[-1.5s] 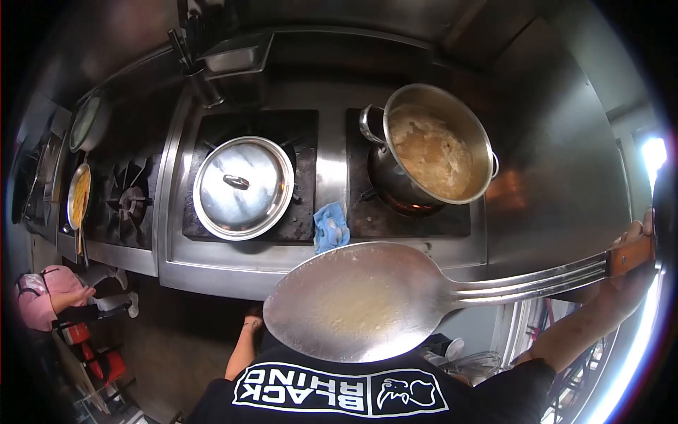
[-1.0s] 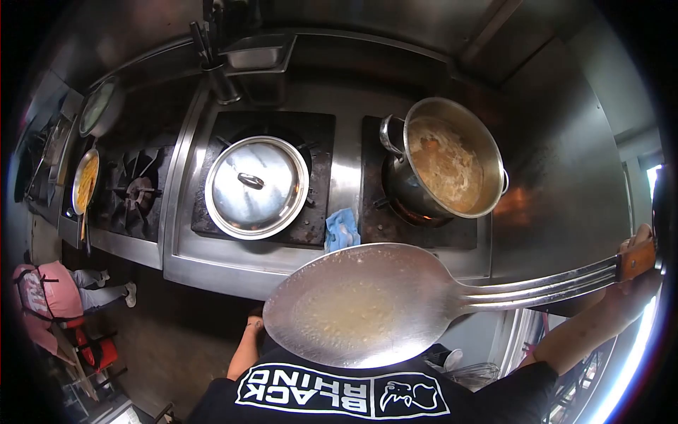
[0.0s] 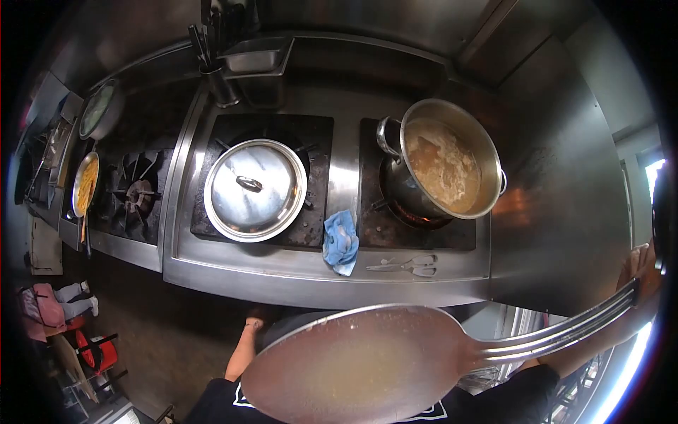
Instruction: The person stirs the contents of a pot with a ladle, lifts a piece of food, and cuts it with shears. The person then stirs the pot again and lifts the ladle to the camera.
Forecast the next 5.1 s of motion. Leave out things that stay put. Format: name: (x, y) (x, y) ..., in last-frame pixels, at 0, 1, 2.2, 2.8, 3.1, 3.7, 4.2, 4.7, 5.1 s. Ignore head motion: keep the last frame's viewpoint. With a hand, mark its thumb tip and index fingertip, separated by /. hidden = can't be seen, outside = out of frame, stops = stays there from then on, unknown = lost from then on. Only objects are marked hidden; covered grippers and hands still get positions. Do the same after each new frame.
large steel ladle with wooden handle: (477, 353) (484, 369) (440, 238) (413, 316) (461, 349) (490, 363) (492, 396) (456, 290) (528, 172)

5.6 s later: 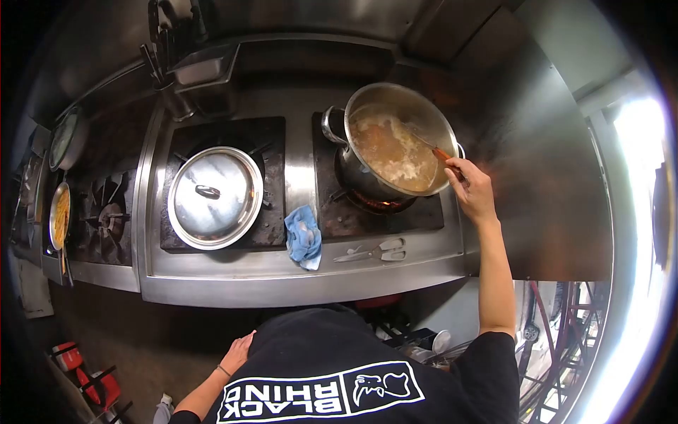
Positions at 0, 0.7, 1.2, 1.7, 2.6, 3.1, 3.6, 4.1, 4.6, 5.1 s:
large steel ladle with wooden handle: (424, 143) (461, 170) (426, 183) (430, 153) (454, 157) (439, 147) (438, 169) (451, 196) (418, 166) (460, 165)
right hand: (451, 170)/(454, 162) (507, 208)/(509, 187) (452, 211)/(453, 194) (446, 174)/(447, 163) (507, 165)/(501, 163) (459, 165)/(462, 157) (468, 178)/(468, 174) (494, 228)/(496, 213) (437, 196)/(438, 185) (499, 164)/(494, 166)

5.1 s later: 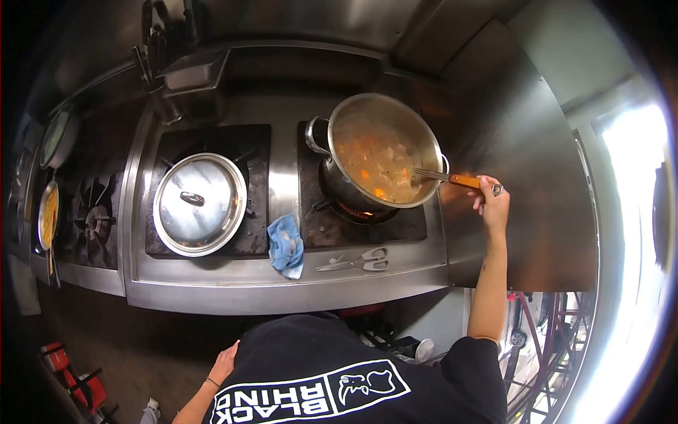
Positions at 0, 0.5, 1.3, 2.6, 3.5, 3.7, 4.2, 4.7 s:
large steel ladle with wooden handle: (443, 177) (448, 175) (436, 176) (458, 221) (443, 191) (443, 184) (451, 189) (423, 146)
right hand: (483, 177)/(478, 178) (499, 191)/(494, 187) (476, 182)/(468, 181) (503, 269)/(505, 262) (455, 198)/(458, 195) (473, 189)/(467, 190) (491, 218)/(488, 213) (443, 150)/(444, 145)

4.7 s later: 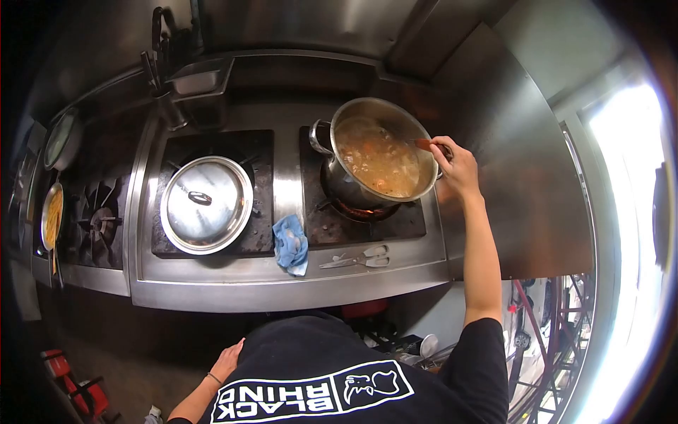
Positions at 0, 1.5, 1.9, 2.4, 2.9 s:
large steel ladle with wooden handle: (417, 143) (465, 179) (455, 202) (446, 185) (445, 185)
right hand: (436, 145)/(438, 141) (495, 237)/(498, 230) (491, 249)/(494, 245) (497, 210)/(494, 207) (502, 204)/(496, 201)

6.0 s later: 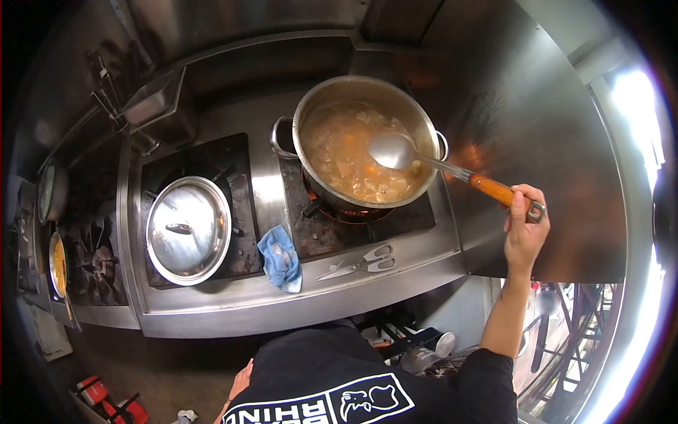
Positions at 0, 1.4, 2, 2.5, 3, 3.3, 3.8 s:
large steel ladle with wooden handle: (453, 171) (450, 254) (422, 324) (438, 355) (385, 368) (378, 380) outside
left hand: (257, 379)/(252, 364) (252, 373)/(248, 356) (247, 374)/(250, 362) (245, 372)/(247, 360) (242, 365)/(249, 355) (247, 367)/(251, 361) (252, 376)/(249, 358)
right hand: (521, 193)/(516, 189) (553, 269)/(541, 267) (630, 302)/(631, 278) (642, 313)/(638, 324) unknown

